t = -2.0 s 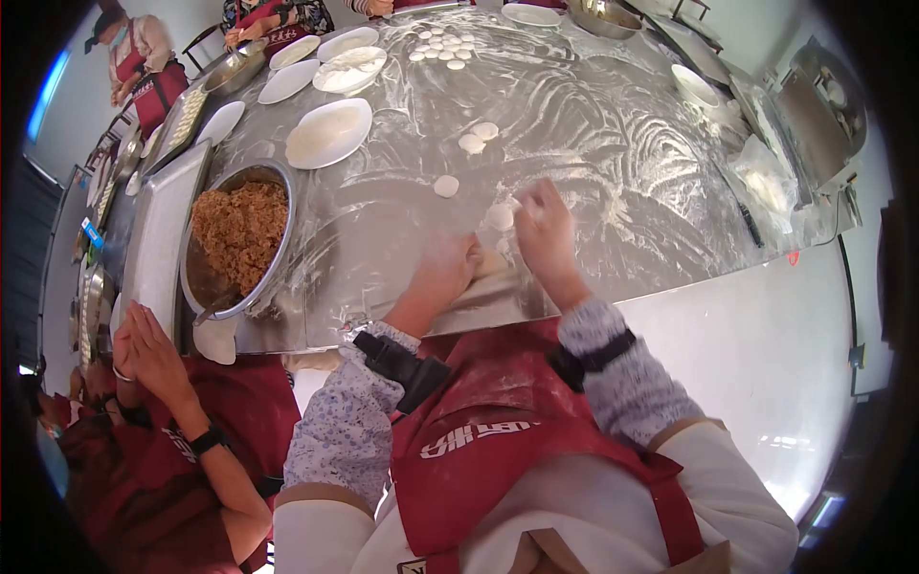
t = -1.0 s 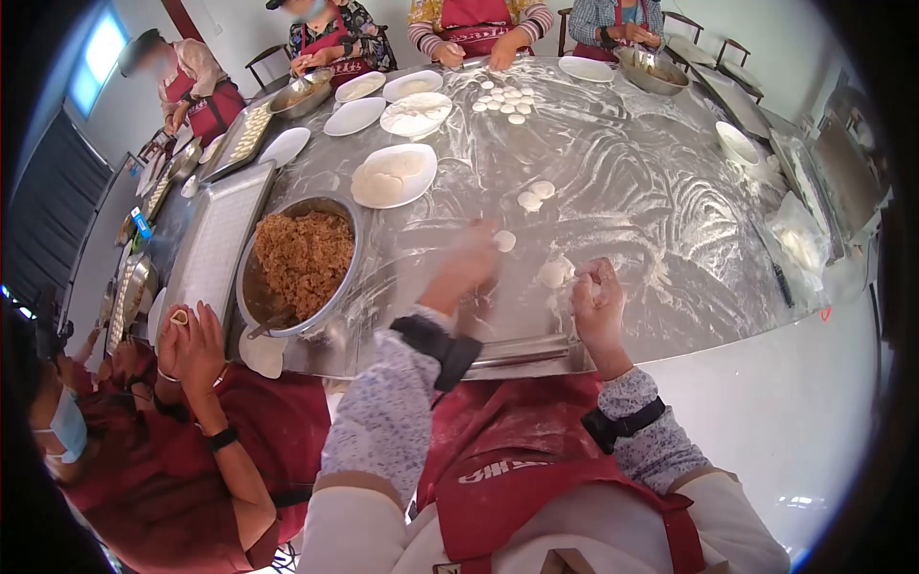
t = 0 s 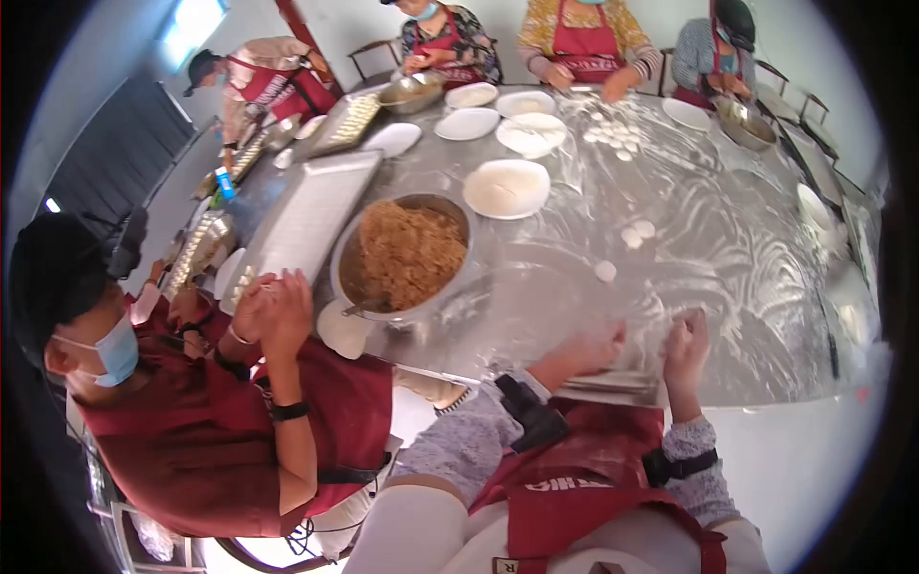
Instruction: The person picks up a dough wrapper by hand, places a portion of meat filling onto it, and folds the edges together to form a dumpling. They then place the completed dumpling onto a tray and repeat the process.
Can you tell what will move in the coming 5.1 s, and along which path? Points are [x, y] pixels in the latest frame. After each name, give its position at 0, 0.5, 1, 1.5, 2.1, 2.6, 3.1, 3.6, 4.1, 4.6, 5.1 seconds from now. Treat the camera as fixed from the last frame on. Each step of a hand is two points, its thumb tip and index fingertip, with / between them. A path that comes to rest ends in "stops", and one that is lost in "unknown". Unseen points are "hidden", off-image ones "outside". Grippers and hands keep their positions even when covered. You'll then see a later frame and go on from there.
steel rolling pin: [603, 385] [606, 379] [607, 377] [612, 370] [620, 347] [610, 378] [621, 350] [620, 350] [622, 353] [618, 361] [616, 366]
white dough disc: [632, 340] [623, 357] [627, 353] [628, 355] [636, 337] [634, 303] [638, 337] [636, 344] [639, 338] [638, 347] [635, 348]
left hand: [614, 343]/[614, 335] [618, 352]/[613, 344] [623, 340]/[618, 340] [624, 340]/[618, 336] [631, 330]/[626, 324] [626, 298]/[619, 298] [630, 325]/[625, 319] [629, 329]/[626, 326] [631, 328]/[631, 316] [629, 333]/[628, 326] [623, 332]/[624, 325]
right hand: [675, 322]/[671, 325] [680, 326]/[676, 323] [674, 321]/[673, 318] [671, 312]/[673, 308] [662, 280]/[662, 277] [678, 331]/[675, 328] [657, 275]/[660, 271] [661, 278]/[661, 272] [664, 283]/[665, 280] [667, 292]/[669, 288] [669, 301]/[671, 296]

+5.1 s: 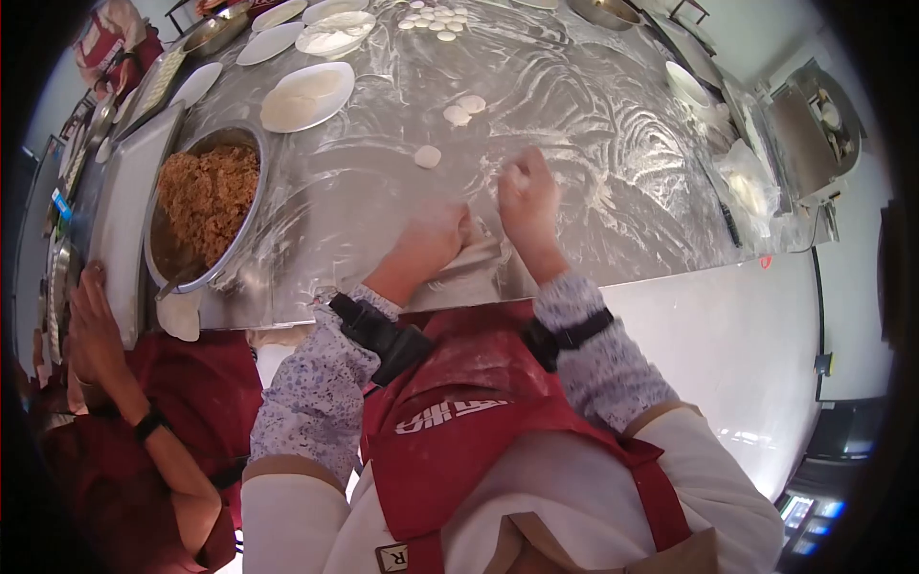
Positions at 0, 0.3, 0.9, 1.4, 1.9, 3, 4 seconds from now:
steel rolling pin: [457, 267] [457, 258] [462, 259] [445, 271] [424, 287] [441, 291] [452, 266]
white dough disc: [477, 240] [479, 244] [485, 244] [476, 244] [315, 88] [322, 95] hidden
white dough disc: [428, 156] [428, 156] [428, 156] [428, 156] [428, 156] [443, 243] [468, 244]
left hand: [460, 223]/[461, 215] [467, 226]/[468, 221] [471, 224]/[469, 222] [467, 235]/[460, 218] [348, 112]/[352, 106] [450, 242]/[444, 234] [463, 235]/[457, 231]
right hand: [509, 175]/[511, 169] [505, 166]/[507, 161] [504, 164]/[506, 160] [511, 178]/[511, 173] [522, 193]/[520, 189] [529, 215]/[526, 211] [516, 185]/[519, 179]

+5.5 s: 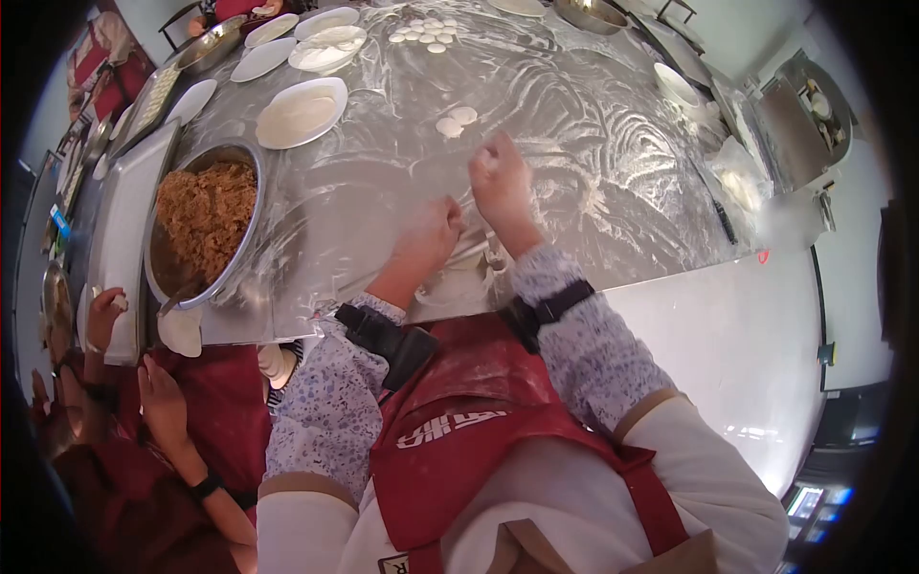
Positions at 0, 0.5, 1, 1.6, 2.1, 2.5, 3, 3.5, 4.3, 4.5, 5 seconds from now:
steel rolling pin: [447, 260] [447, 275] [441, 300] [446, 273] [446, 262] [445, 269] [444, 265] [429, 290] stops
white dough disc: [465, 243] [469, 246] [456, 261] [472, 251] [473, 247] [472, 251] [469, 247] [289, 108] [282, 97] [282, 97] hidden
left hand: [457, 221]/[451, 215] [457, 233]/[451, 231] [449, 237]/[444, 231] [460, 237]/[455, 229] [465, 234]/[461, 228] [459, 237]/[458, 228] [459, 237]/[455, 229] [306, 132]/[291, 119] [447, 300]/[429, 268] stops
right hand: [488, 161]/[491, 158] [498, 182]/[502, 178] [516, 212]/[519, 206] [497, 175]/[503, 170] [488, 163]/[492, 160] [495, 172]/[500, 167] [494, 170]/[495, 164] [518, 199]/[517, 201] [513, 188]/[514, 193] stops

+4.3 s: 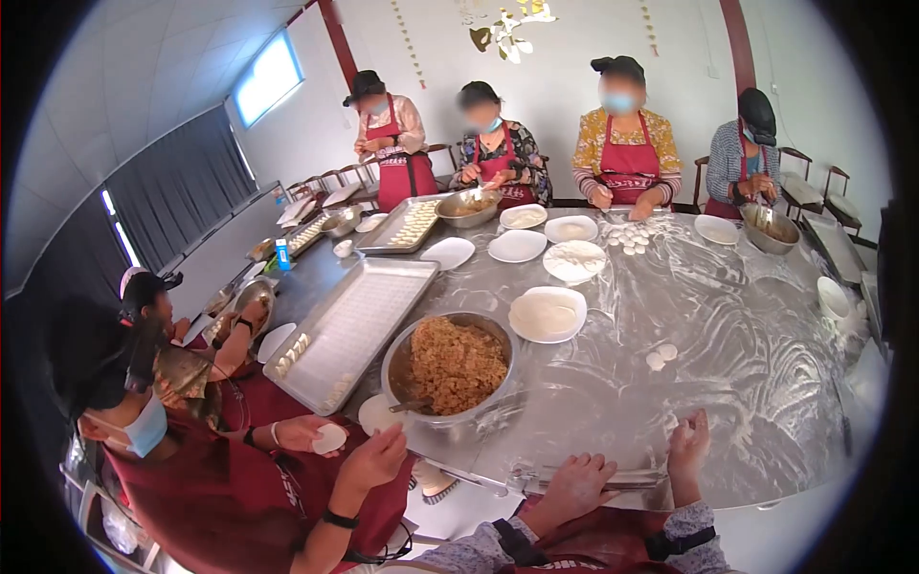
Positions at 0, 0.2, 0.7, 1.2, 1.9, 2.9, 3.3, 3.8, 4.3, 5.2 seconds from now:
steel rolling pin: [600, 479] [600, 479] [600, 479] [600, 479] [600, 479] [600, 479] [600, 479] [600, 479] [600, 479] [619, 478]
white dough disc: [655, 360] [655, 360] [655, 360] [655, 360] [655, 360] [655, 360] [655, 360] [655, 360] [654, 394] [646, 461]
left hand: [614, 490]/[612, 466] [614, 491]/[610, 468] [616, 493]/[610, 469] [613, 495]/[610, 469] [615, 493]/[611, 468] [617, 494]/[612, 471] [618, 495]/[608, 474] [627, 420]/[635, 409] [652, 412]/[656, 400] [645, 454]/[641, 451]

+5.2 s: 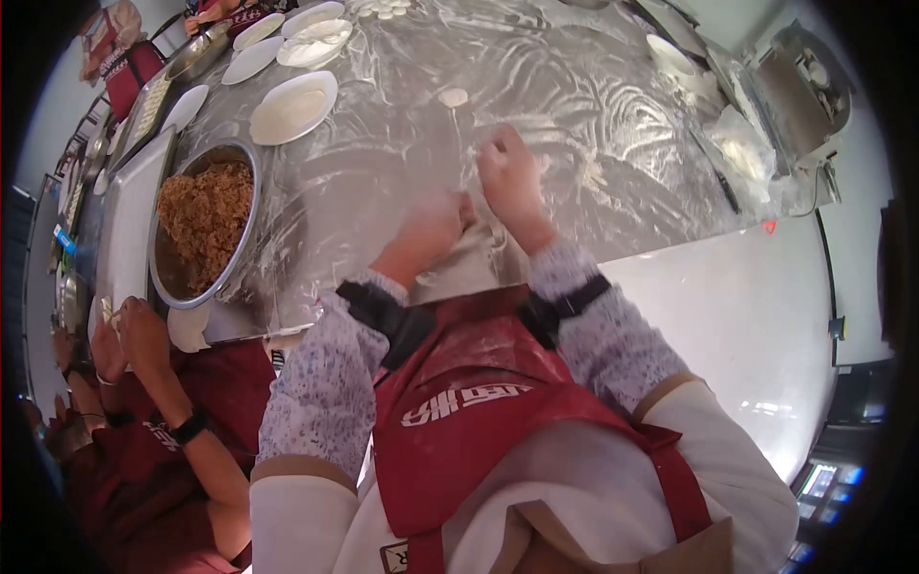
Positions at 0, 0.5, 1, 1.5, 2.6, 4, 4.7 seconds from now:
steel rolling pin: [451, 258] [448, 263] [446, 282] [447, 268] [451, 253] [449, 252] [432, 286]
white dough disc: [472, 228] [463, 236] [460, 248] [460, 240] [470, 229] [468, 232] [386, 176]
left hand: [466, 219]/[460, 217] [455, 219]/[448, 212] [449, 232]/[441, 227] [447, 224]/[443, 220] [454, 214]/[451, 208] [450, 216]/[449, 210] [368, 156]/[368, 153]
right hand: [490, 150]/[491, 149] [500, 169]/[500, 166] [510, 186]/[511, 183] [503, 178]/[505, 175] [489, 155]/[492, 153] [491, 156]/[495, 154] [515, 193]/[512, 192]

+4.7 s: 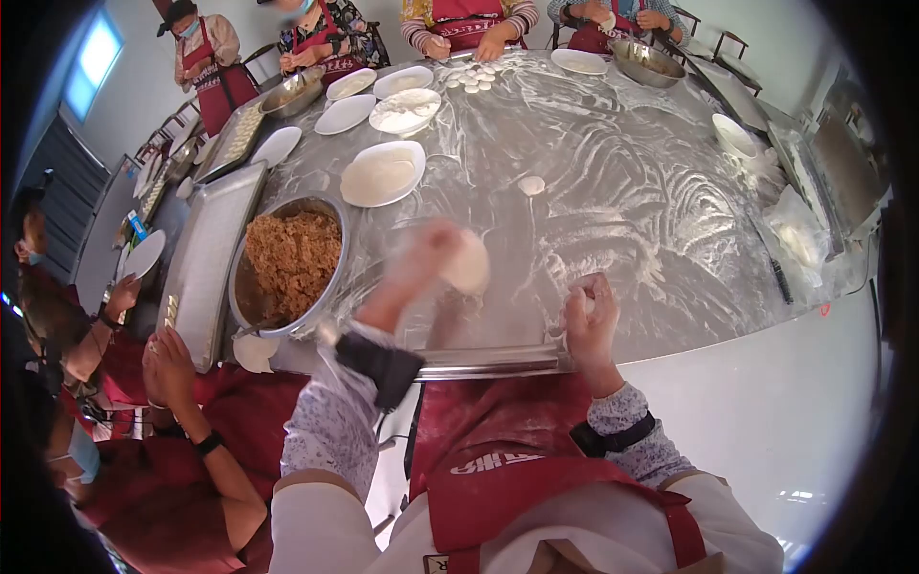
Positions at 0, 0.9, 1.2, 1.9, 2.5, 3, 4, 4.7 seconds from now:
steel rolling pin: [490, 363] [490, 363] [496, 357] [513, 343] [512, 322] [512, 340] [508, 357] [505, 338]
white dough disc: [464, 261] [396, 173] [396, 173] hidden hidden hidden hidden hidden
white dough disc: [531, 185] [523, 292] [508, 322] [525, 325] [528, 310] [531, 316] [521, 329] [532, 320]
left hand: [450, 241]/[449, 237] [522, 284]/[528, 271] [506, 316]/[502, 304] [518, 318]/[515, 316] [519, 301]/[512, 294] [519, 301]/[518, 294] [510, 310]/[512, 304] [523, 304]/[522, 299]
right hand: [575, 293]/[573, 292] [572, 283]/[572, 282] [574, 286]/[572, 286] [561, 268]/[566, 264] [549, 242]/[554, 241] [560, 261]/[563, 260] [571, 285]/[574, 283] [554, 257]/[556, 255]

